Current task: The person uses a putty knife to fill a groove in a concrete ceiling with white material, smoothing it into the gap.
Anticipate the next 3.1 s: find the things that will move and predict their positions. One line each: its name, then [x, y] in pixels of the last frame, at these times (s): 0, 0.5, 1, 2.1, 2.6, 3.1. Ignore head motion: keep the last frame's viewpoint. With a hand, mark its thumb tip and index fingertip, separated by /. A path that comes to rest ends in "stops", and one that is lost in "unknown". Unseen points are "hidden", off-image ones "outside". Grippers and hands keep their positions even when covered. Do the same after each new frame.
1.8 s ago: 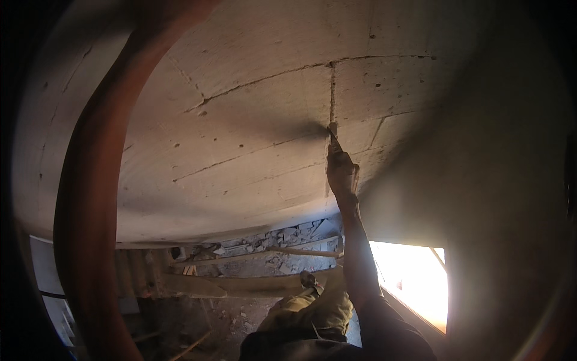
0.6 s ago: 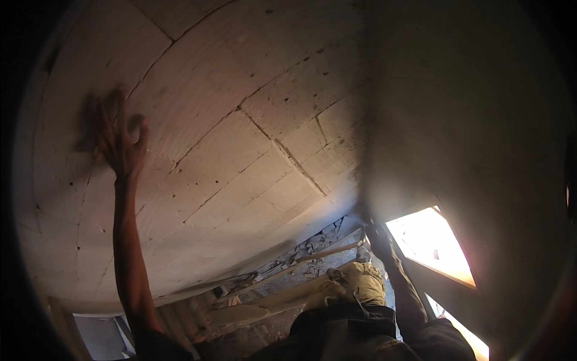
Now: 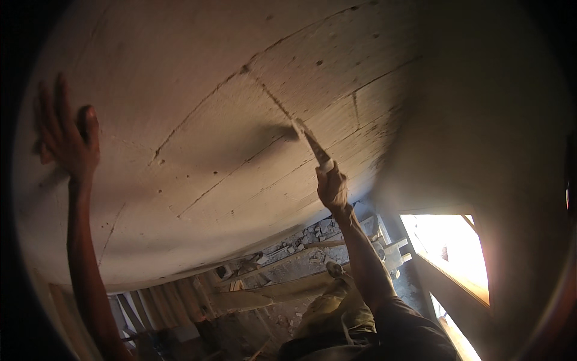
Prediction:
metal putty knife: [318, 151] [323, 140] [325, 151] [327, 143] [330, 155] [323, 152]
left hand: [92, 109]/[67, 77] [80, 113]/[66, 105] [77, 120]/[58, 112] unknown
right hand: [317, 169]/[324, 162] [319, 152]/[325, 146] [320, 160]/[328, 156] [321, 151]/[325, 150] [323, 162]/[327, 160] [319, 159]/[323, 159]

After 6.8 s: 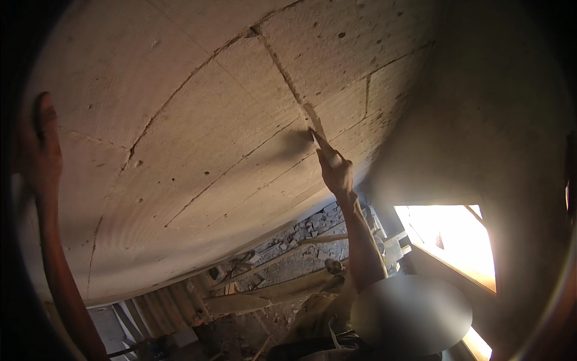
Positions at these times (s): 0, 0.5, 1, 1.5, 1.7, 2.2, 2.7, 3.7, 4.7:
metal putty knife: [325, 148] [333, 148] [325, 153] [352, 192] [403, 264] [411, 263] [419, 262] [432, 235] [369, 207]
right hand: [322, 156]/[327, 158] [324, 152]/[327, 148] [322, 158]/[327, 161] [349, 199]/[357, 203] [393, 257]/[396, 252] [408, 282]/[410, 284] [415, 272]/[415, 276] [430, 240]/[432, 249] [377, 218]/[378, 219]

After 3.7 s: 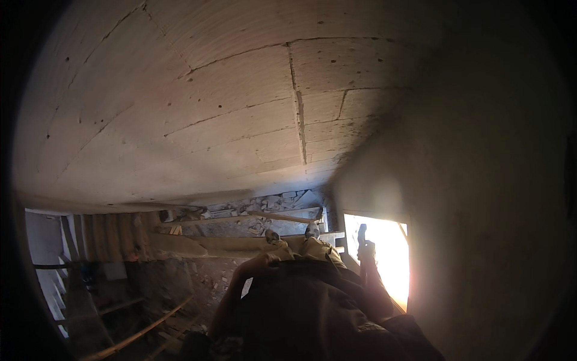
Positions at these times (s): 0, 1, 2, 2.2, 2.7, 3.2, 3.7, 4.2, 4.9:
metal putty knife: [362, 235] [316, 182] [306, 137] [309, 138] [306, 134] [309, 143] [308, 139] [311, 166] [316, 109]
left hand: [279, 269]/[279, 267] [258, 268]/[259, 262] [247, 275]/[246, 273] [248, 278]/[247, 275] [249, 277]/[249, 275] [250, 280]/[249, 278] [251, 277]/[250, 276] [249, 274]/[248, 272] unknown
right hand: [359, 238]/[358, 246] [319, 192]/[321, 194] [302, 148]/[307, 149] [303, 146]/[308, 150] [305, 146]/[308, 147] [304, 149]/[310, 148] [306, 150]/[312, 150] [309, 168]/[315, 173] [313, 125]/[316, 133]

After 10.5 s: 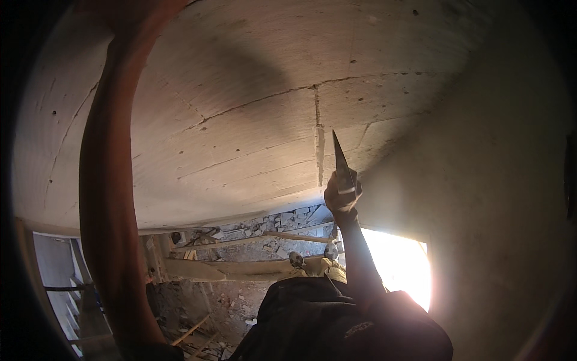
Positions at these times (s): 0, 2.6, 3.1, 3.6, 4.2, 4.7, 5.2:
metal putty knife: [342, 165] [336, 150] [334, 150] [338, 153] [337, 152] [343, 145] [350, 158]
right hand: [330, 171]/[332, 167] [332, 161]/[334, 160] [331, 156]/[336, 159] [331, 162]/[336, 163] [328, 160]/[334, 165] [335, 160]/[340, 157] [336, 166]/[342, 163]

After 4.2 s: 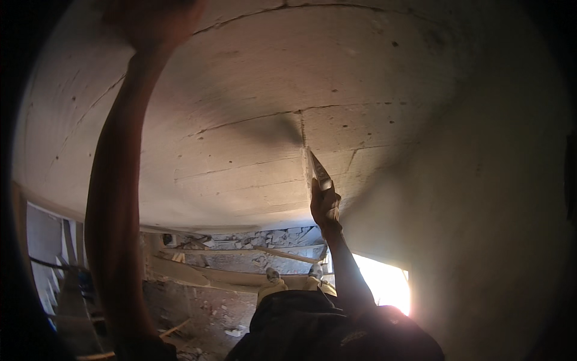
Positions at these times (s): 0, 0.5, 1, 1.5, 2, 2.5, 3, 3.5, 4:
metal putty knife: [321, 173] [328, 168] [332, 180] [330, 180] [319, 170] [321, 167] [332, 179] [319, 166] [318, 167]

